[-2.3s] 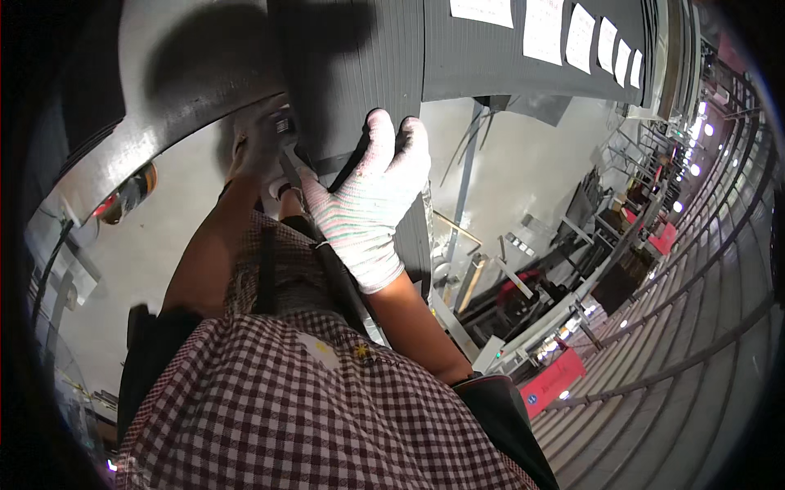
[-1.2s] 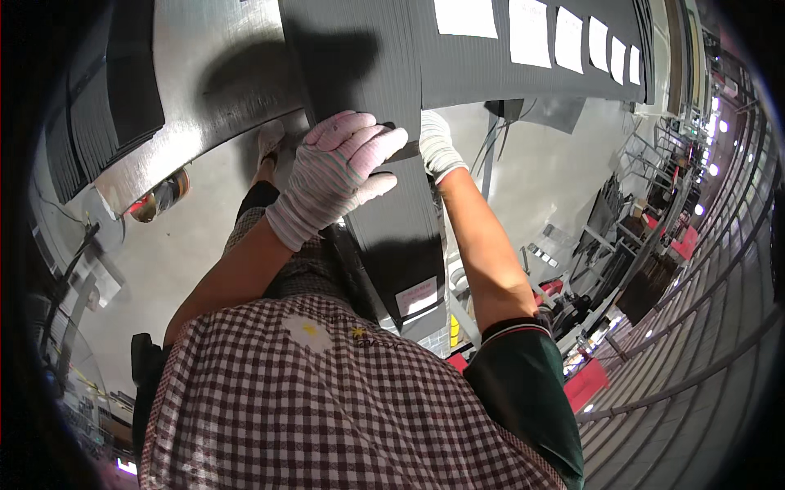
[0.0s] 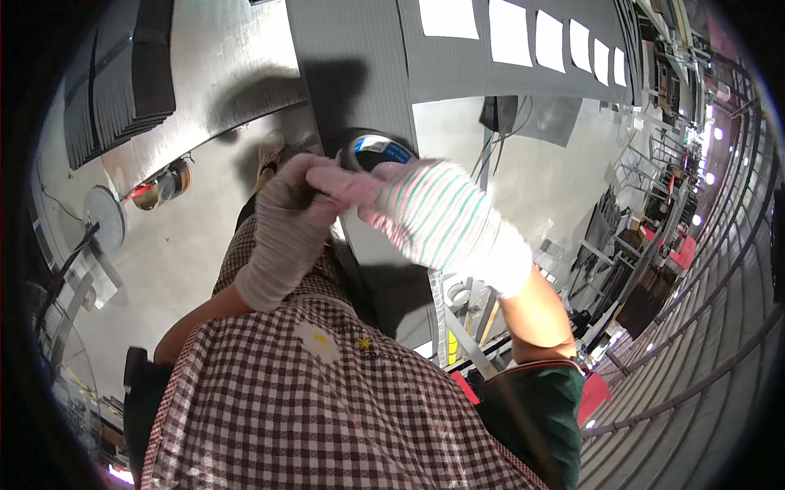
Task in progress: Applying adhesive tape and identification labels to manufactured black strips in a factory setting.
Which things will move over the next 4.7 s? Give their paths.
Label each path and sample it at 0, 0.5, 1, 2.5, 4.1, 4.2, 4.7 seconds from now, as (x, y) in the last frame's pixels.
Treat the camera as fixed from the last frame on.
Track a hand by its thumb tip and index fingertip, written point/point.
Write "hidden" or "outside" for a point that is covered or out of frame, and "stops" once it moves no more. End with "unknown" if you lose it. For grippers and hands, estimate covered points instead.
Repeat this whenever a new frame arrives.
roll of black tape: (378, 157) (431, 122) hidden hidden hidden hidden hidden
bundle of long black strips: (362, 104) (362, 104) (362, 104) (362, 104) (366, 192) stops
left hand: (342, 193)/(332, 167) (327, 155)/(331, 128) (341, 146)/(344, 130) (342, 142)/(301, 104) (322, 125)/(290, 102) (321, 128)/(290, 102) (316, 142)/(289, 115)
right hand: (371, 201)/(342, 172) (354, 165)/(382, 132) (331, 163)/(355, 126) (421, 143)/(411, 128) (399, 161)/(403, 139) (399, 156)/(402, 128) (402, 156)/(405, 130)

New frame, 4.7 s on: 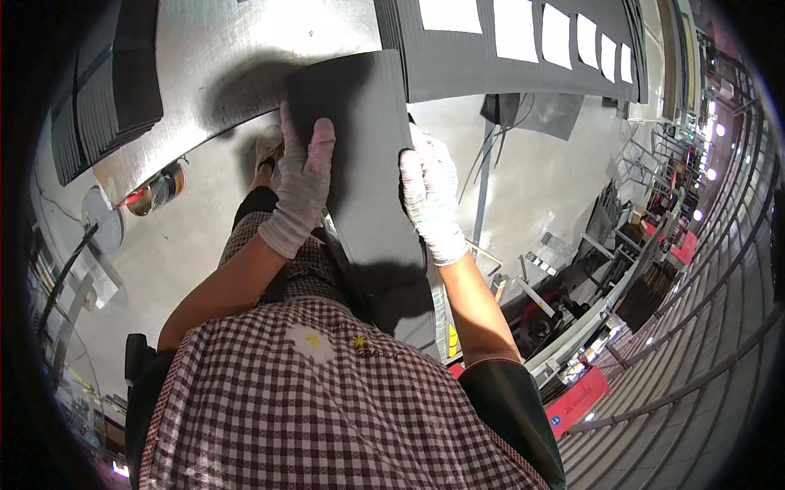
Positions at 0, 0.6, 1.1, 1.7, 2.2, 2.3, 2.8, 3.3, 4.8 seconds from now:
roll of black tape: hidden (435, 212) (421, 149) hidden hidden hidden hidden (515, 37) (506, 40)
bundle of long black strips: (367, 190) (373, 209) (369, 202) (369, 192) (371, 192) (375, 192) (371, 192) (371, 205) (352, 198)
left hand: (315, 140)/(287, 113) (341, 188)/(297, 152) (328, 178)/(315, 145) (328, 168)/(297, 138) (327, 165)/(296, 127) (331, 170)/(313, 130) (332, 158)/(290, 132) (331, 169)/(297, 142) (299, 212)/(299, 177)
right hand: (403, 155)/(406, 129) (415, 238)/(417, 222) (406, 177)/(408, 155) (396, 155)/(388, 139) (392, 154)/(387, 130) (394, 152)/(388, 128) (413, 147)/(409, 125) (508, 64)/(548, 27) (390, 195)/(392, 173)

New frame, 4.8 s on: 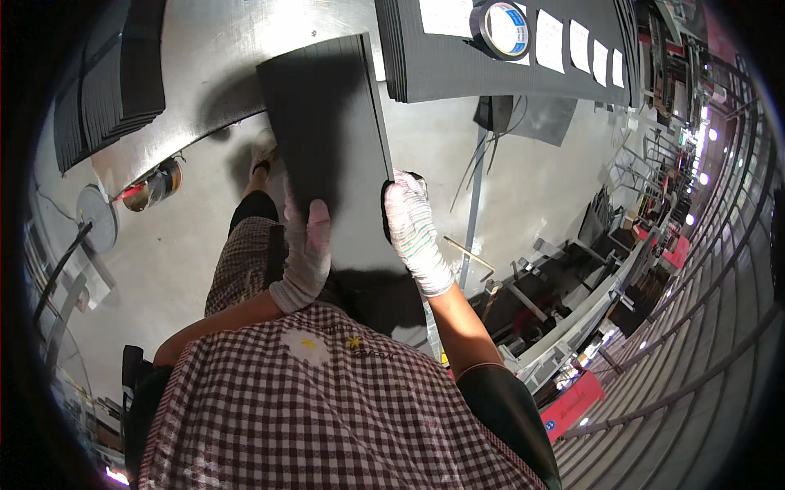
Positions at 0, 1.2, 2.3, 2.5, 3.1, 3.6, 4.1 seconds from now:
bundle of long black strips: (351, 196) (354, 190) (364, 202) (361, 209) (342, 203) (336, 198) (340, 189)
left hand: (298, 209)/(298, 175) (320, 182)/(291, 151) (320, 180)/(291, 153) (327, 206)/(301, 173) (284, 167)/(292, 151) (288, 164)/(293, 145) (296, 161)/(286, 142)
right hand: (389, 194)/(390, 173) (389, 168)/(400, 138) (420, 181)/(419, 159) (407, 253)/(405, 238) (376, 196)/(380, 170) (367, 194)/(373, 160) (376, 162)/(371, 142)

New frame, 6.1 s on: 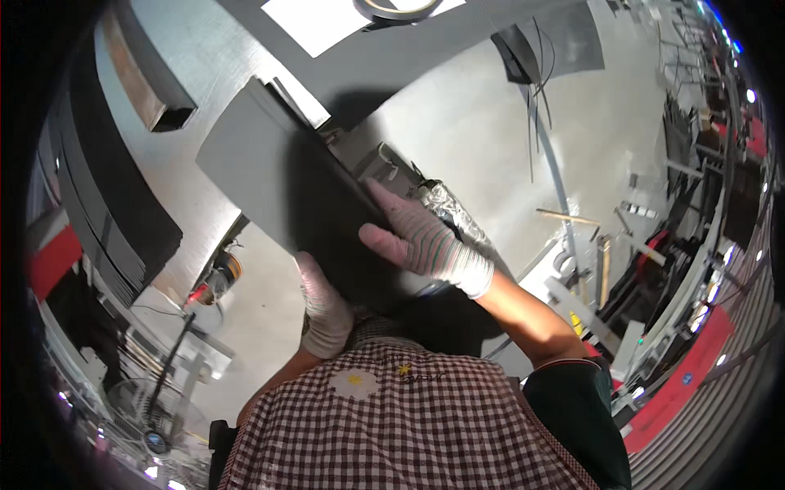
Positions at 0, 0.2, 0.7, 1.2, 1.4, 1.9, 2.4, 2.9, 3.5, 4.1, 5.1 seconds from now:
roll of black tape: (397, 5) (397, 5) (397, 5) (397, 5) (397, 5) outside (325, 226) (361, 142) (331, 174) (302, 207) (399, 163)
bundle of long black strips: (337, 227) (333, 222) (333, 232) (371, 214) (378, 220) (382, 226) stops
left hand: (293, 250)/(318, 216) (297, 249)/(319, 218) (277, 230)/(304, 202) (295, 195)/(290, 176) (292, 198)/(292, 173) (285, 200)/(261, 176) (273, 256)/(270, 245) (301, 189)/(317, 178) (349, 187)/(340, 183) (292, 196)/(267, 168) (328, 198)/(328, 170)
right hand: (360, 231)/(372, 181) (351, 231)/(364, 179) (335, 186)/(338, 156) (367, 160)/(366, 143) (402, 158)/(401, 134) (430, 16)/outside (309, 251)/(317, 214) (316, 212)/(321, 182) (310, 209)/(304, 171) (294, 243)/(291, 179) (373, 143)/(367, 142)

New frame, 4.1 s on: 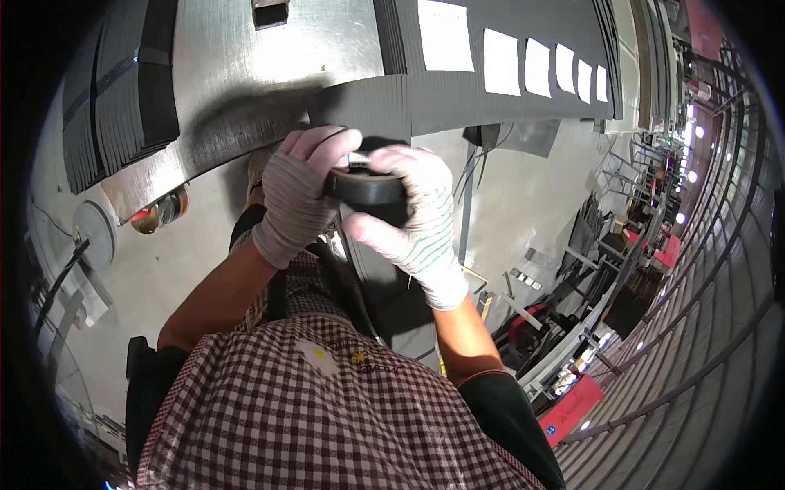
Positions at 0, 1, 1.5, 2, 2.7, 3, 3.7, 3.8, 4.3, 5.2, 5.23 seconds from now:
roll of black tape: (367, 181) (390, 174) (472, 229) (453, 309) (407, 348) hidden hidden hidden hidden (233, 68) (240, 71)
bundle of long black strips: (383, 251) (383, 251) (383, 251) (383, 251) (303, 174) (247, 13) outside outside outside hidden hidden
long rusty square metal tube: (270, 11) (270, 11) outside outside stops
left hand: (346, 166)/(347, 131) (351, 179)/(370, 158) outside outside (220, 70)/(275, 68) (244, 253)/(256, 233) unknown
right hand: (343, 208)/(377, 155) (379, 149)/(372, 144) (479, 225)/(473, 210) (440, 314)/(442, 296) (382, 360)/(407, 323) (263, 106)/(348, 50) (191, 60)/(230, 30) (189, 73)/(230, 40) (194, 60)/(248, 28) (226, 78)/(265, 78) (232, 80)/(269, 84)

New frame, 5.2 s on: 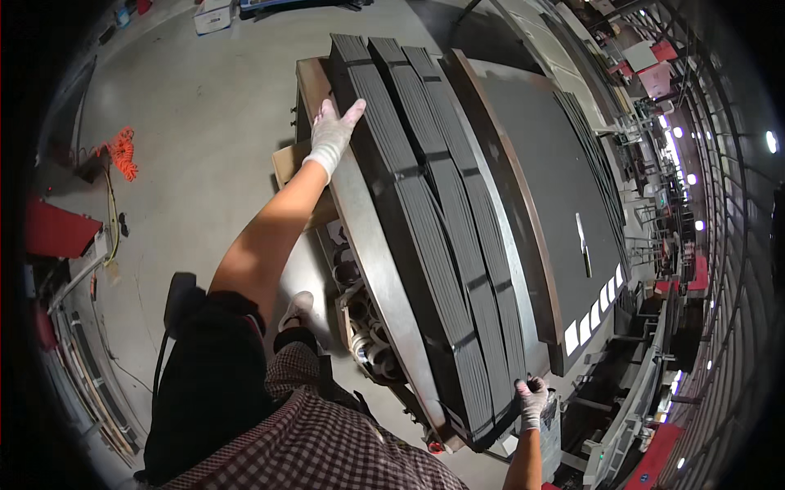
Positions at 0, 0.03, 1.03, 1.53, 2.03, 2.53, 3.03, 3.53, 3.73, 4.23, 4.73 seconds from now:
roll of black tape: (527, 383) (530, 384) (532, 390) (546, 386) (456, 145) (412, 98) (409, 96) (409, 100) (410, 101) (414, 94) (518, 390)
left hand: (362, 109)/(327, 105) (365, 96)/(329, 95) (359, 45)/(360, 45) (342, 86)/(340, 78) (327, 97)/(330, 78) (353, 101)/(350, 98) (350, 87)/(346, 84) (372, 64)/(337, 62) (375, 85)/(337, 87) (368, 77)/(345, 64) (394, 110)/(351, 102)
right hand: (516, 384)/(528, 379) (517, 383)/(529, 381) (519, 385)/(524, 388) (535, 383)/(537, 384) (409, 178)/(431, 149) (373, 134)/(390, 96) (367, 131)/(384, 94) (365, 134)/(383, 97) (365, 134)/(384, 97) (372, 114)/(385, 93) (501, 409)/(511, 398)

